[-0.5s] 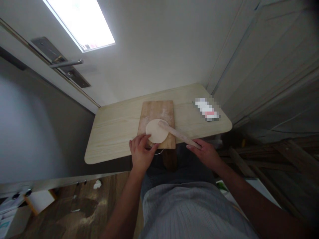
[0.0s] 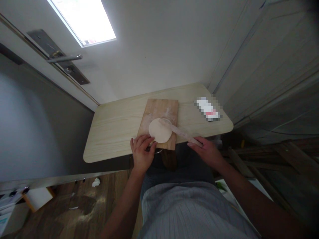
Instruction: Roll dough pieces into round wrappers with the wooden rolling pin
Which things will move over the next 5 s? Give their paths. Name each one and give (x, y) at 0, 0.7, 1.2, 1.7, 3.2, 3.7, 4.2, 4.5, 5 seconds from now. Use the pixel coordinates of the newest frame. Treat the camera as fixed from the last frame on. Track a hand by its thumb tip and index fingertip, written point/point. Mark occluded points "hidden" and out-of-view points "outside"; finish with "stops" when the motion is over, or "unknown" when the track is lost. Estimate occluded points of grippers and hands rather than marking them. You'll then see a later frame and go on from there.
wooden rolling pin: (181, 133) (181, 134) (185, 134) (184, 134) (184, 136) (184, 137) (184, 138) (184, 139) (182, 142)
left hand: (156, 143)/(155, 140) (164, 140)/(153, 130) (166, 137)/(154, 126) (166, 137)/(155, 126) (174, 114)/(172, 112) (173, 116)/(172, 114) (172, 118)/(172, 114) (170, 119)/(171, 115) (168, 123)/(169, 116)
right hand: (189, 144)/(190, 143) (190, 145)/(191, 144) (194, 145)/(195, 144) (194, 145)/(193, 143) (198, 140)/(198, 146) (197, 142)/(197, 145) (196, 143)/(196, 146) (196, 145)/(196, 147) (195, 148)/(195, 150)

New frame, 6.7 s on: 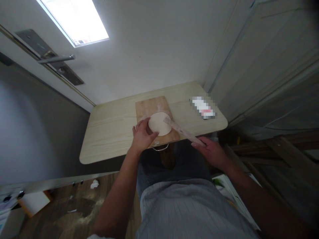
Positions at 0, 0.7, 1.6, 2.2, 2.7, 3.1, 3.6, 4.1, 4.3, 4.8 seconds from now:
wooden rolling pin: (185, 133) (181, 133) (180, 129) (182, 132) (181, 134) (182, 135) (181, 138) (181, 142) (181, 141) (184, 136)
left hand: (156, 131)/(150, 119) (157, 115)/(159, 112) (169, 111)/(169, 108) (169, 115)/(169, 111) (169, 118)/(169, 112) (168, 120)/(168, 113) (168, 123)/(168, 116) (167, 126)/(166, 118) (168, 125)/(167, 116) (174, 116)/(173, 109)
right hand: (193, 144)/(194, 144) (191, 142)/(192, 142) (195, 129)/(200, 137) (195, 133)/(200, 141) (194, 136)/(200, 142) (195, 140)/(199, 143) (194, 144)/(200, 148) (193, 150)/(200, 154) (193, 150)/(199, 154) (193, 144)/(199, 149)

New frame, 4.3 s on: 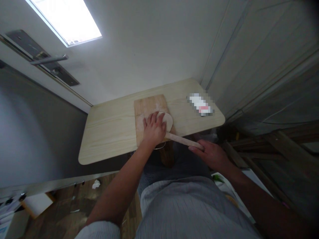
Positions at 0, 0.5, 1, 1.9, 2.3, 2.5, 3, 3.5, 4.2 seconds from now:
wooden rolling pin: (178, 139) (181, 134) (185, 131) (194, 132) (182, 133) (178, 128) (178, 125) (178, 125) (178, 128)
round dough wrapper: (162, 123) (161, 126) (161, 126) (157, 124) (155, 122) stops
left hand: (165, 123)/(164, 114) (172, 114)/(171, 107) (177, 105)/(174, 102) (160, 116)/(162, 115) (150, 115)/(150, 114) (149, 115)/(151, 113) (165, 103)/(165, 103) (169, 105)/(168, 102) (169, 110)/(168, 107)
right hand: (191, 148)/(197, 151) (191, 142)/(197, 146) (192, 138)/(196, 141) (200, 145)/(207, 152) (190, 143)/(198, 149) (188, 138)/(194, 142) (189, 131)/(193, 135) (189, 128)/(193, 134) (189, 133)/(195, 138)

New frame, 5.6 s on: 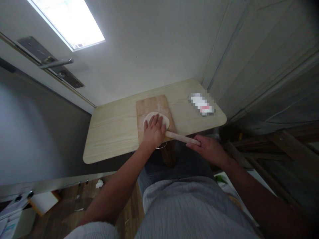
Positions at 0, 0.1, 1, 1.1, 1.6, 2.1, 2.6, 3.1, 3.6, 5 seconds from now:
wooden rolling pin: (176, 137) (176, 137) (171, 119) (171, 119) (170, 121) (171, 123) (169, 126) (172, 125) (175, 124) (175, 127)
left hand: (165, 126)/(163, 118) (164, 128)/(163, 119) (159, 104)/(156, 101) (159, 104)/(157, 100) (160, 106)/(159, 102) (160, 109)/(159, 104) (158, 114)/(157, 108) (163, 110)/(159, 103) (167, 104)/(164, 101) (163, 110)/(162, 106)
right hand: (188, 144)/(196, 147) (188, 145)/(195, 148) (180, 122)/(185, 122) (181, 119)/(185, 123) (182, 119)/(188, 126) (182, 122)/(188, 129) (181, 130)/(188, 134) (183, 129)/(188, 132) (184, 127)/(190, 130) (186, 132)/(191, 132)

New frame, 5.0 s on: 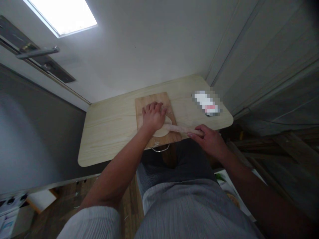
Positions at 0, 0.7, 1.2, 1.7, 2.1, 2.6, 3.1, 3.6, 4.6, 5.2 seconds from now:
wooden rolling pin: (178, 129) (180, 124) (180, 119) (179, 121) (179, 123) (179, 127) (178, 131) (176, 136) (173, 144) (189, 141)
left hand: (165, 109)/(163, 105) (164, 104)/(162, 103) (162, 95)/(160, 96) (163, 101)/(160, 102) (164, 105)/(161, 103) (164, 110)/(162, 105) (163, 115)/(162, 109) (162, 122)/(160, 113) (158, 135)/(153, 122) (155, 117)/(150, 113)
right hand: (190, 135)/(195, 134) (194, 125)/(198, 128) (194, 117)/(199, 122) (194, 121)/(199, 125) (194, 125)/(199, 128) (193, 132)/(199, 133) (192, 138)/(198, 139) (191, 143)/(197, 145) (184, 155)/(192, 157) (196, 156)/(204, 163)

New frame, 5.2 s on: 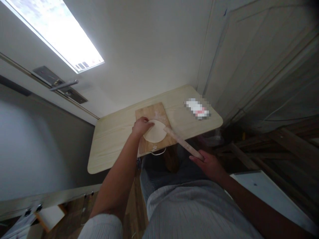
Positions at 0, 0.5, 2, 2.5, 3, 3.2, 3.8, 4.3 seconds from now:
wooden rolling pin: (184, 143) (183, 143) (169, 124) (169, 126) (173, 124) (173, 122) (173, 124) (173, 125)
round dough wrapper: (155, 131) (156, 130) (149, 129) stops
left hand: (153, 125)/(148, 122) (154, 119)/(150, 120) (140, 128)/(140, 125) (151, 114)/(151, 114) (160, 109)/(157, 107) (160, 110)/(157, 109) (160, 113)/(159, 112) (160, 115)/(159, 113)
right hand: (191, 157)/(199, 163) (189, 157)/(197, 163) (179, 132)/(187, 134) (180, 132)/(187, 133) (181, 125)/(187, 125) (182, 123)/(187, 123) (182, 125)/(187, 124) (183, 127)/(187, 124)

